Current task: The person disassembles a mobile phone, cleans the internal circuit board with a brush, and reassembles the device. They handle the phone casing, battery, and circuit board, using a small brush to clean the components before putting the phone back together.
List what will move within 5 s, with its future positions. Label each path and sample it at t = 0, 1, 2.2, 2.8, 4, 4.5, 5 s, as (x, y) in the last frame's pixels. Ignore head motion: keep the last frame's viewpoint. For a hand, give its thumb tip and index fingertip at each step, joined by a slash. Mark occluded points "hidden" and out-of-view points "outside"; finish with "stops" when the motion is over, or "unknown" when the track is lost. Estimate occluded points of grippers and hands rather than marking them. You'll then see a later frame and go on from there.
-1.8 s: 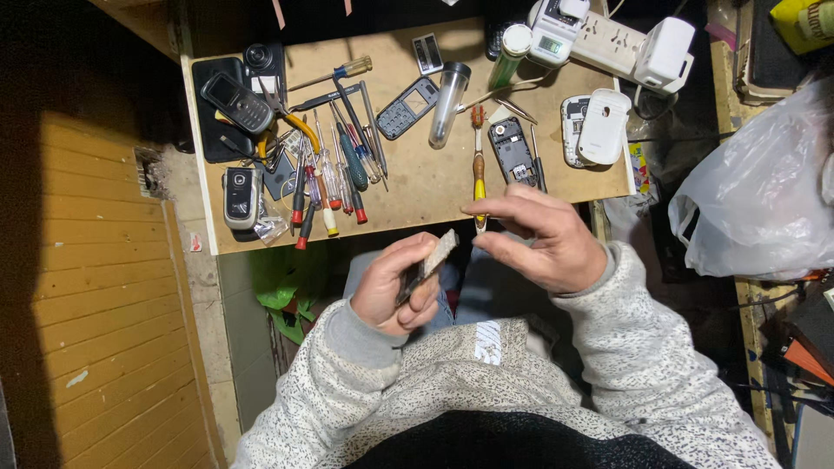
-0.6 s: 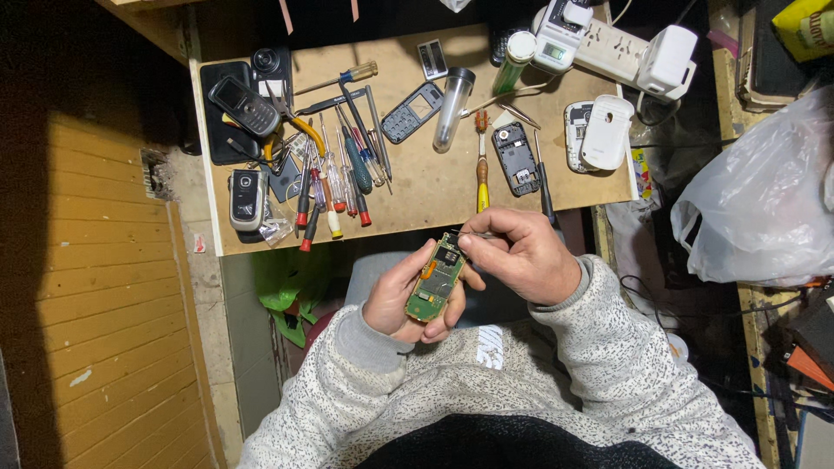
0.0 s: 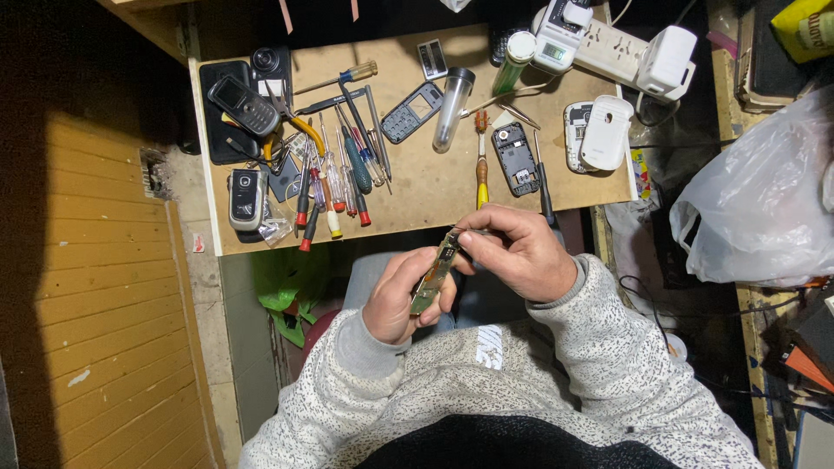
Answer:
green phone circuit board: (435, 272) (437, 257) (440, 250) (426, 189) (423, 183) stops
thin metal pry tool: (480, 232) (460, 223) (476, 227) (503, 224) hidden hidden (560, 169)
left hand: (431, 250)/(466, 264) (442, 249)/(447, 247) (438, 254)/(444, 236) (417, 183)/(431, 167) (435, 208)/(420, 179) (427, 223)/(419, 177) (446, 236)/(440, 210)
right hand: (464, 241)/(458, 243) (459, 224)/(445, 209) (459, 233)/(460, 224) (497, 227)/(493, 223) (474, 208)/(495, 195) (484, 200)/(494, 197) (569, 181)/(565, 164)

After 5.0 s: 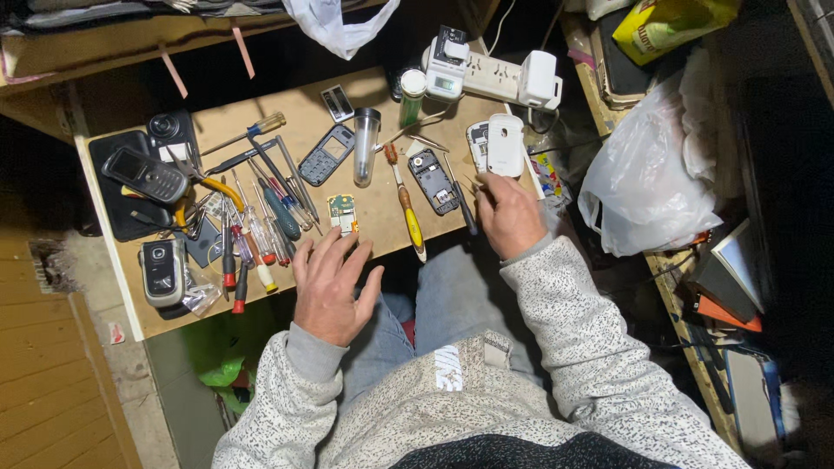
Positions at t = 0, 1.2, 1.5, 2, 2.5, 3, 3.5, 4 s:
green tube with white cap: (410, 96) (410, 96) (410, 96) (424, 106) (395, 287) (384, 287) (361, 287) (362, 293)
left hand: (381, 269)/(369, 244) (366, 252)/(340, 227) (366, 253)/(340, 228) (396, 231)/(364, 191) (401, 271)/(389, 286) (409, 285)/(394, 290) (386, 268)/(372, 282) (389, 275)/(373, 285)
right hand: (483, 195)/(476, 181) (416, 215)/(422, 202) (400, 197)/(412, 180) (403, 119)/(421, 90) (389, 256)/(418, 276) (397, 261)/(381, 272) (373, 271)/(357, 268) (369, 280)/(356, 276)

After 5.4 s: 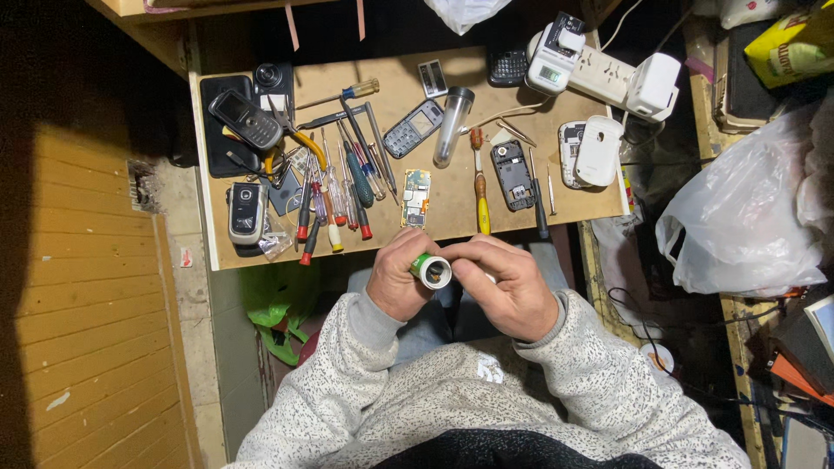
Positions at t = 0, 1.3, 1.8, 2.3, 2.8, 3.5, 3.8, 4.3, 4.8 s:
green tube with white cap: (430, 270) (435, 268) (433, 282) (446, 289) (451, 299) (486, 183) (479, 150) (479, 130) (476, 132)
left hand: (454, 258)/(438, 267) (454, 272)/(435, 274) (462, 287)/(435, 288) (467, 299)/(444, 303) (480, 304)/(453, 316) (442, 255)/(416, 211) (433, 247)/(415, 217) (423, 238)/(404, 212) (429, 230)/(398, 203)
right hand: (455, 260)/(436, 256) (447, 273)/(432, 224) (446, 288)/(428, 256) (462, 295)/(443, 252) (464, 305)/(440, 258) (483, 196)/(492, 155) (471, 157)/(482, 119) (465, 144)/(476, 98) (465, 150)/(479, 98)

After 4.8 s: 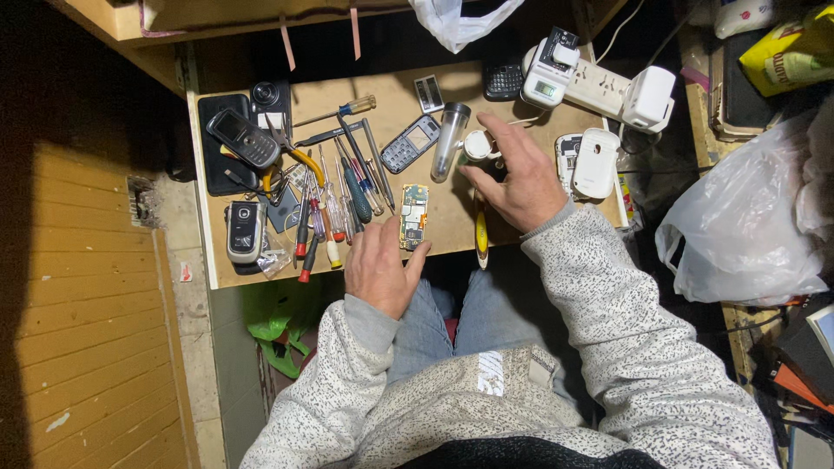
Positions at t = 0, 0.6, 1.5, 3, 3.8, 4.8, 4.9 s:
green tube with white cap: (474, 150) (556, 118) (564, 126) stops
clear tube with dark cap: (448, 142) (448, 142) (452, 162) (436, 246) (473, 256) (480, 117) (486, 96)
left hand: (429, 246)/(397, 220) (442, 240)/(414, 214) (444, 186)/(435, 163) (429, 271)/(418, 234) (465, 283)/(443, 251) (427, 245)/(399, 224) (426, 244)/(398, 223)
right hand: (464, 167)/(477, 117) (554, 124)/(574, 84) (545, 152)/(584, 108) (480, 230)/(462, 231) (494, 251)/(492, 219) (484, 141)/(489, 106) (493, 135)/(511, 100)

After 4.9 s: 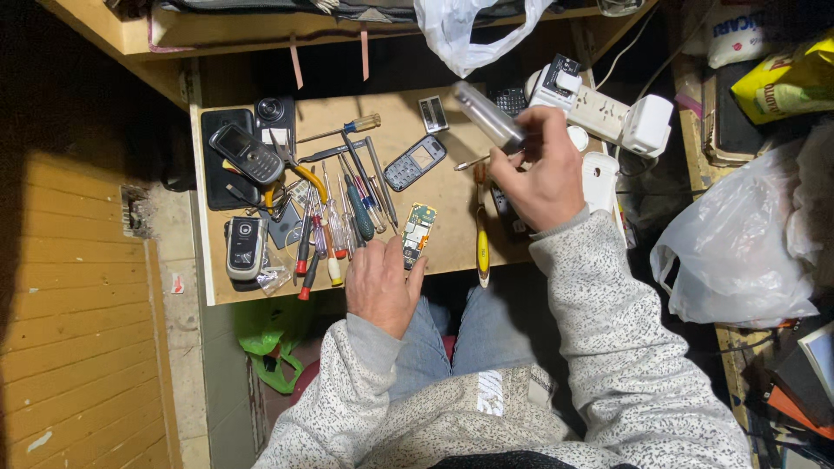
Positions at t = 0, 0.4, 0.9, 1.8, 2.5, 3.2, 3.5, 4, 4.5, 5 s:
green phone circuit board: (417, 234) (415, 235) (419, 236) (456, 235) (456, 235) (456, 234) (455, 235) (456, 238) (457, 245) (457, 247)
green tube with white cap: (576, 138) (576, 138) (576, 138) (576, 138) (567, 150) stops
clear tube with dark cap: (489, 117) (514, 142) (472, 132) stops
left hand: (426, 261)/(398, 240) (424, 260)/(398, 241) (420, 260)/(398, 239) (430, 254)/(428, 227) (430, 257)/(431, 230) (430, 255)/(430, 229) (430, 254)/(429, 227) (433, 254)/(429, 227) (432, 264)/(425, 224) (429, 267)/(420, 229)
right hand: (495, 154)/(514, 121) (522, 165)/(489, 154) (456, 143)/(476, 133) (472, 242)/(477, 218) (551, 160)/(580, 126) (554, 169)/(581, 131) (564, 171)/(599, 132) (470, 256)/(470, 210) (474, 260)/(472, 222) (476, 261)/(473, 224)

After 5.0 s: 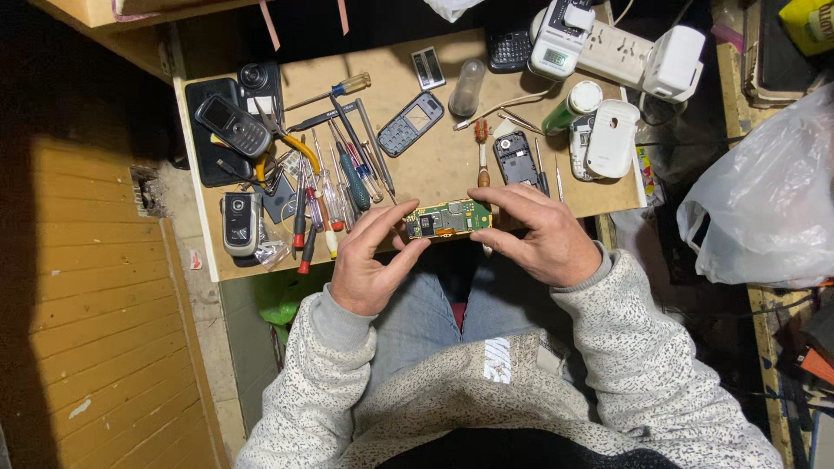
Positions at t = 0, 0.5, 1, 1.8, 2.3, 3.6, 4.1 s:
green phone circuit board: (448, 219) (448, 219) (447, 220) (420, 215) (427, 214) (428, 223) (428, 221)
yellow-handled toothbrush: (483, 176) (483, 176) (483, 176) (482, 181) (494, 207) (459, 198) (462, 204)
left hand: (426, 239)/(413, 200) (424, 240)/(411, 201) (424, 243)/(411, 205) (411, 218)/(408, 200) (424, 212)/(419, 189) stops
right hand: (475, 231)/(471, 191) (474, 232)/(471, 192) (471, 233)/(467, 193) (473, 198)/(495, 192) (498, 234)/(513, 224) (478, 222)/(472, 210) (485, 225)/(480, 213)

